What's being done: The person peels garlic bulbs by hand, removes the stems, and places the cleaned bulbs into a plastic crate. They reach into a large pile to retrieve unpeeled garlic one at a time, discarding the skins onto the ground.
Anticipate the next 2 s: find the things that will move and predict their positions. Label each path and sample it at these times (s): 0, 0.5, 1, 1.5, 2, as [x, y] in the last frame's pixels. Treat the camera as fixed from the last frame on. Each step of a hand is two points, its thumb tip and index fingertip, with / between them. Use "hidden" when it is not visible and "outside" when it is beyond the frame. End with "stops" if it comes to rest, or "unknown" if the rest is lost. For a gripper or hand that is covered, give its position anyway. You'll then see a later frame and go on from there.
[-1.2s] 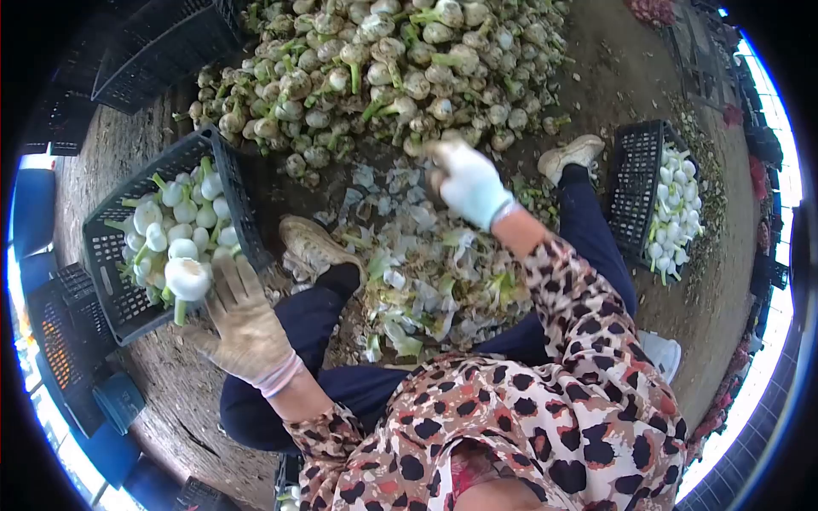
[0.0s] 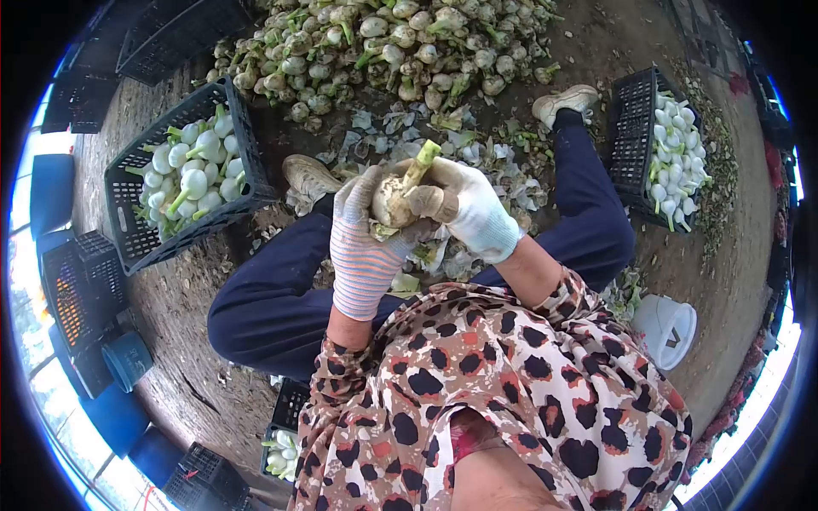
garlic bulb with thick green stem: [396, 201] [405, 219] [408, 223] [406, 239] [382, 238]
strip of green garlic skin: hidden hidden [438, 174] [435, 184] [408, 258]
left hand: [425, 225]/[378, 171] [427, 240]/[388, 188] [417, 238]/[411, 200] [403, 248]/[400, 200] [384, 216]/[391, 207]
right hand: [413, 193]/[399, 174] [428, 202]/[405, 186] [431, 205]/[410, 188] [428, 214]/[425, 199] [418, 255]/[414, 247]

